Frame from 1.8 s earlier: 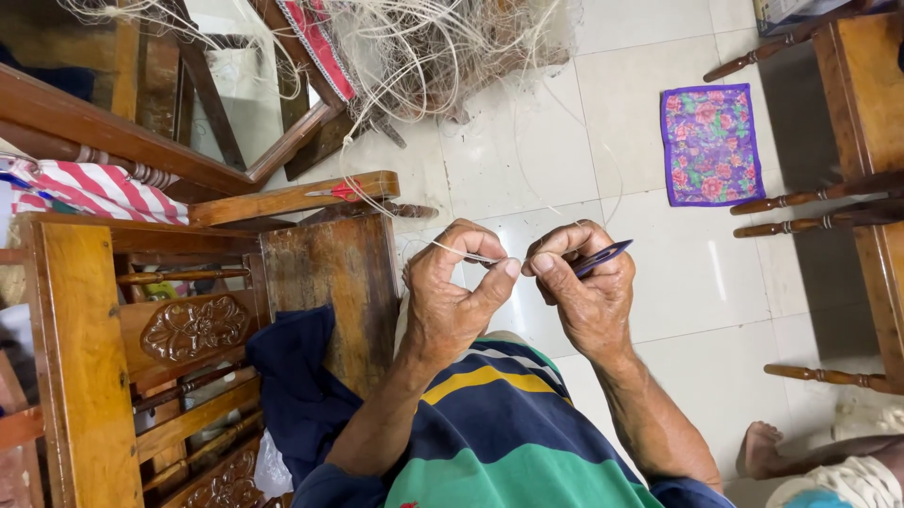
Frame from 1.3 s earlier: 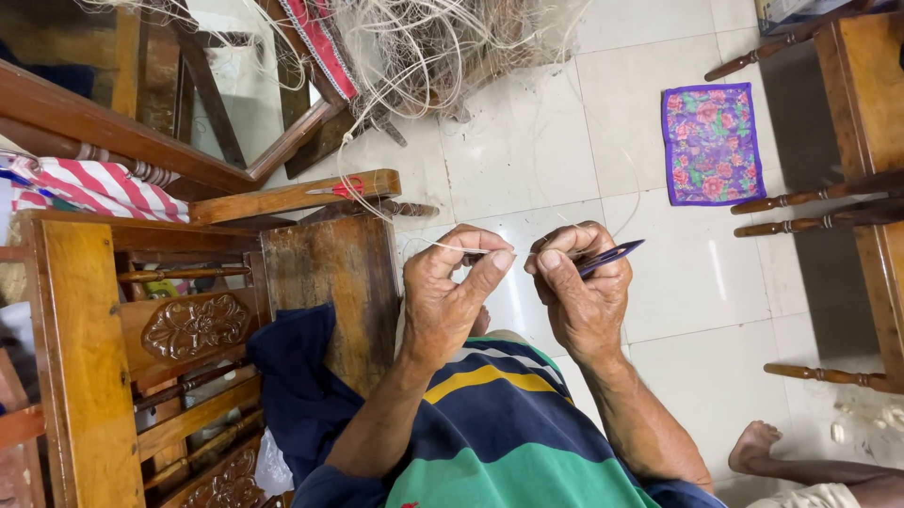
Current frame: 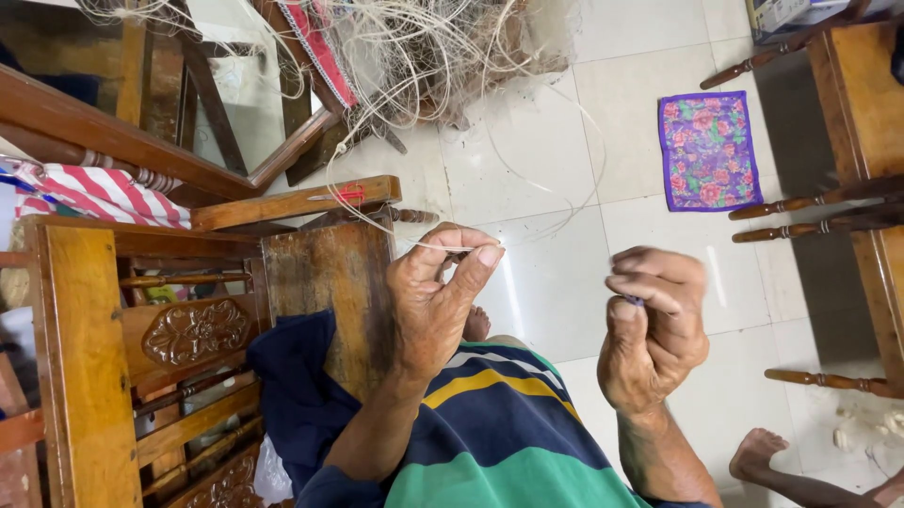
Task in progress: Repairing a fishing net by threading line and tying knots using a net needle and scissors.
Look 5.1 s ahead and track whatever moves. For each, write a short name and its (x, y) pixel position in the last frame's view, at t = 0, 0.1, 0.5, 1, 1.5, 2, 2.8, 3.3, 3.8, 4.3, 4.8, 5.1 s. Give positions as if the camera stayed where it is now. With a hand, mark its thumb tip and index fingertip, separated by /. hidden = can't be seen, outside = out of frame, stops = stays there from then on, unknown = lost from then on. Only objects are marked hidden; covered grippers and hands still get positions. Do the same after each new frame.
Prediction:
purple net needle: (631, 299) (635, 305) (576, 293) (586, 311) (570, 301) (585, 281) (577, 299) (565, 290) (563, 290) (578, 275) (577, 271) (575, 283)
white fishing net cord: (395, 236) (394, 236) (390, 239) (392, 244) (404, 241) (409, 243) (410, 241) (408, 242) (405, 247) (410, 238) (409, 245) (405, 257)
left hand: (497, 258)/(496, 250) (495, 257)/(494, 249) (496, 256)/(497, 250) (496, 259)/(495, 251) (519, 259)/(512, 247) (523, 265)/(525, 250) (511, 270)/(524, 260) (515, 263)/(524, 251) (522, 262)/(525, 254) (515, 260)/(528, 257) stops
right hand: (623, 298)/(613, 283) (627, 302)/(612, 285) (570, 292)/(559, 276) (528, 275)/(535, 265) (534, 256)/(530, 257) (526, 261)/(542, 270) (535, 263)/(546, 260) (525, 255)/(538, 271) (521, 256)/(538, 268) (525, 269)/(545, 274) (530, 278)/(544, 280) (526, 276)/(540, 280)

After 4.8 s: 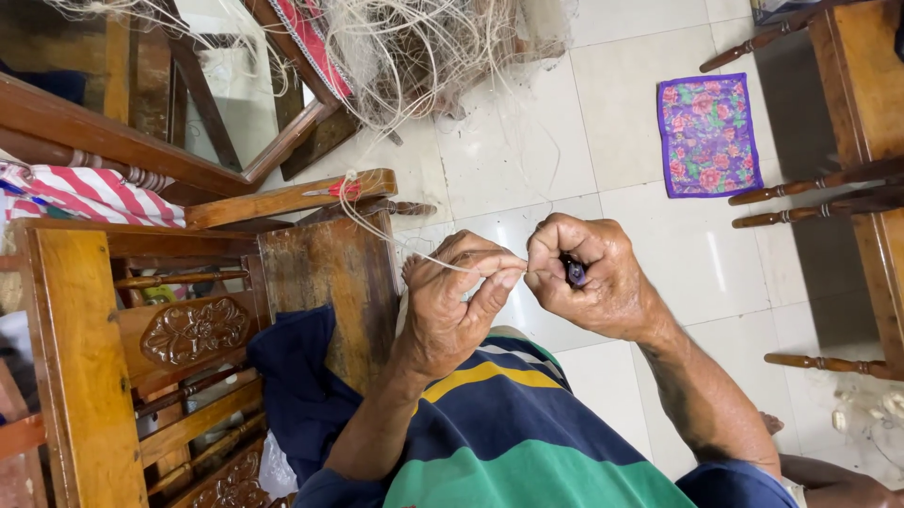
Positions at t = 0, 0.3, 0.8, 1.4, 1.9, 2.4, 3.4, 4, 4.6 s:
purple net needle: (573, 270) (571, 281) (566, 269) (585, 297) (569, 288) (576, 310) (605, 320) (643, 314) (571, 325)
white fishing net cord: (401, 247) (397, 259) (398, 268) (392, 240) (391, 227) (382, 227) (369, 216) (355, 215) (356, 227)
left hand: (512, 266)/(522, 261) (509, 268)/(522, 261) (517, 261)/(522, 261) (497, 261)/(510, 256) (474, 256)/(491, 245) (461, 240)/(479, 229) (477, 229)/(473, 221) (454, 229)/(458, 222) (470, 244)/(464, 230)
right hand: (526, 278)/(540, 279) (521, 275)/(536, 279) (525, 267)/(542, 277) (555, 291)/(552, 281) (550, 293)/(536, 276) (564, 320)/(551, 288) (612, 329)/(594, 314) (649, 327)/(640, 303) (577, 338)/(570, 322)

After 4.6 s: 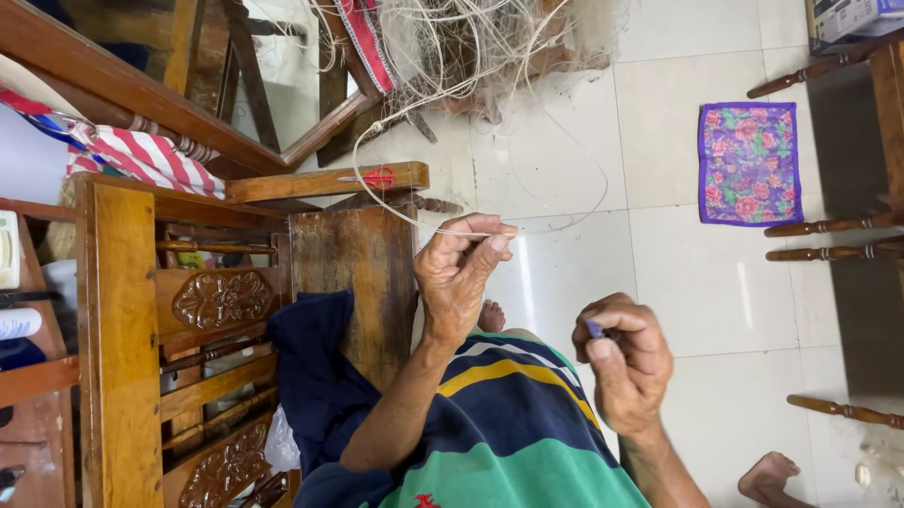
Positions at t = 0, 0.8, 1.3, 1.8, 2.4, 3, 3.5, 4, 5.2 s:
purple net needle: (596, 329) hidden hidden hidden (613, 358) (584, 358) (535, 347) (580, 320) (599, 230)
white fishing net cord: (393, 210) (314, 219) (316, 215) (310, 223) (374, 220) (411, 193) (428, 184) (440, 176) (433, 184)
left hand: (502, 239)/(496, 225) (433, 335)/(422, 305) (419, 324)/(404, 298) (438, 322)/(428, 299) (494, 255)/(493, 242) (516, 224)/(517, 218) (528, 223)/(528, 216) (532, 219)/(532, 216) (532, 228)/(530, 220)

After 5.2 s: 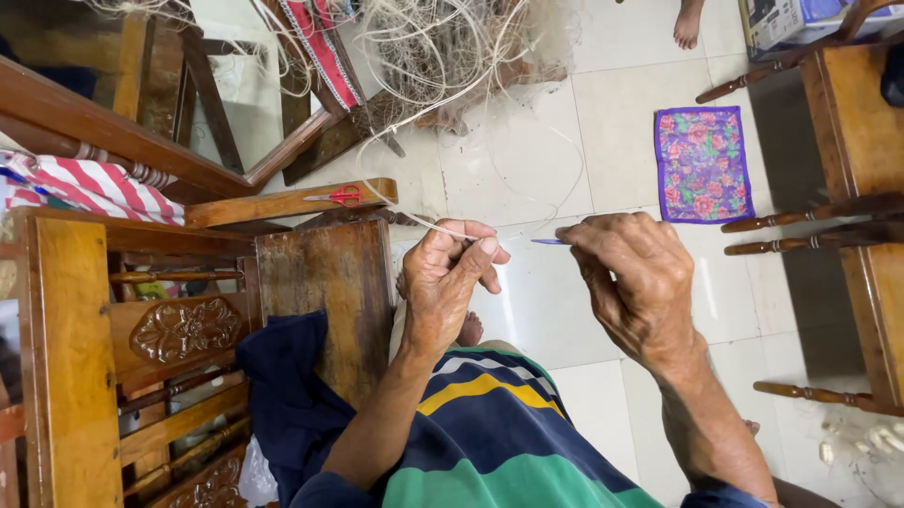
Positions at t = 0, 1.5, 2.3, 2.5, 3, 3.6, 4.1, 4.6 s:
purple net needle: (554, 241) (574, 200) (592, 221) (588, 237) (619, 225) (530, 285) (508, 232) (515, 246)
white fishing net cord: (391, 203) (374, 206) (374, 201) (377, 201) (377, 203) (367, 214) (358, 226) (364, 226)
left hand: (491, 241)/(489, 233) (460, 234)/(466, 232) (454, 227)/(460, 223) (456, 225)/(462, 222) (471, 224)/(472, 221) (474, 234)/(475, 229) (455, 248)/(462, 243) (459, 255)/(469, 248)
right hand: (574, 243)/(563, 242) (532, 207)/(540, 205) (556, 234)/(560, 244) (552, 249)/(559, 257) (590, 235)/(581, 226) (559, 274)/(527, 262) (526, 221)/(521, 225) (530, 239)/(527, 241)

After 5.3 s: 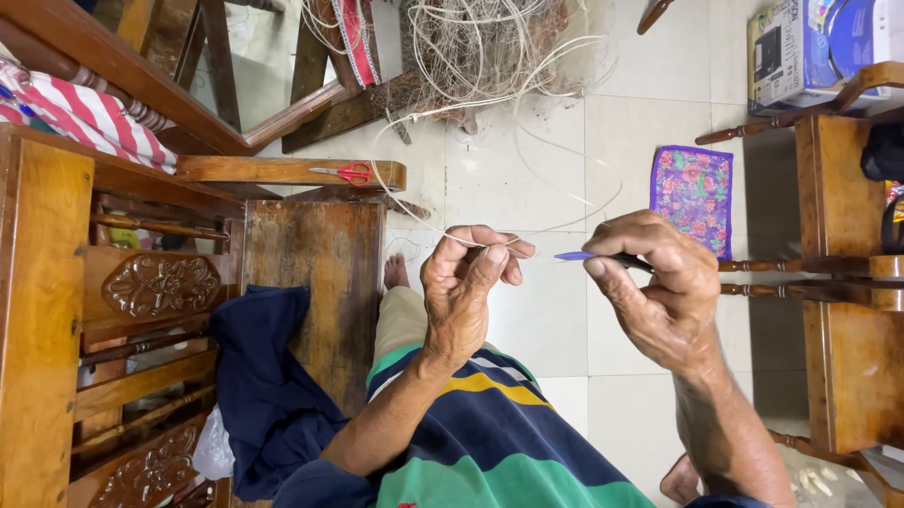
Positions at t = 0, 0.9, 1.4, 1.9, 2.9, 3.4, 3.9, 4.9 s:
purple net needle: (600, 258) (565, 280) (546, 280) (541, 251) (535, 251) (538, 248) (522, 233) (499, 239)
white fishing net cord: (400, 203) (400, 202) (404, 204) (404, 204) (407, 204) (404, 203) (401, 199) (424, 185)
right hand: (588, 261)/(590, 258) (563, 293)/(569, 278) (560, 283)/(559, 286) (570, 253)/(563, 264) (550, 246)/(547, 254) (538, 248)/(546, 241) (545, 246)/(552, 239) (509, 257)/(523, 226)

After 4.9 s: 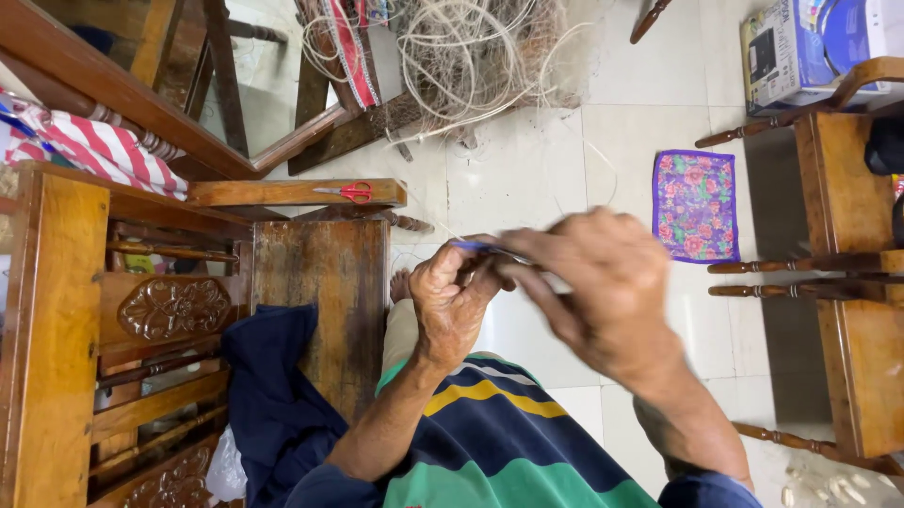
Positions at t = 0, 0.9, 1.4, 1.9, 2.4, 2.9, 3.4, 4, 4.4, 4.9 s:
purple net needle: (487, 250) (542, 293) (588, 337) (643, 392) (588, 368) (605, 338) (619, 351) (702, 334) (707, 328) (750, 317)
white fishing net cord: (418, 202) (404, 206) (402, 208) (395, 208) (385, 204) (382, 206) (376, 203) (370, 199) (375, 197) (386, 196)
left hand: (499, 260)/(497, 255) (501, 257)/(501, 248) (491, 248)/(492, 242) (486, 244)/(485, 237) (474, 238)/(474, 231) (470, 239)/(469, 231) (460, 236)/(460, 229) (452, 237)/(454, 234) (449, 234)/(452, 234) (459, 233)/(461, 234)
right hand: (498, 267)/(510, 237) (584, 285)/(560, 273) (637, 344)/(610, 325) (711, 395)/(669, 373) (609, 357)/(587, 340) (589, 346)/(580, 320) (587, 349)/(595, 354) (663, 318)/(669, 318) (670, 309)/(675, 316) (724, 304)/(727, 300)

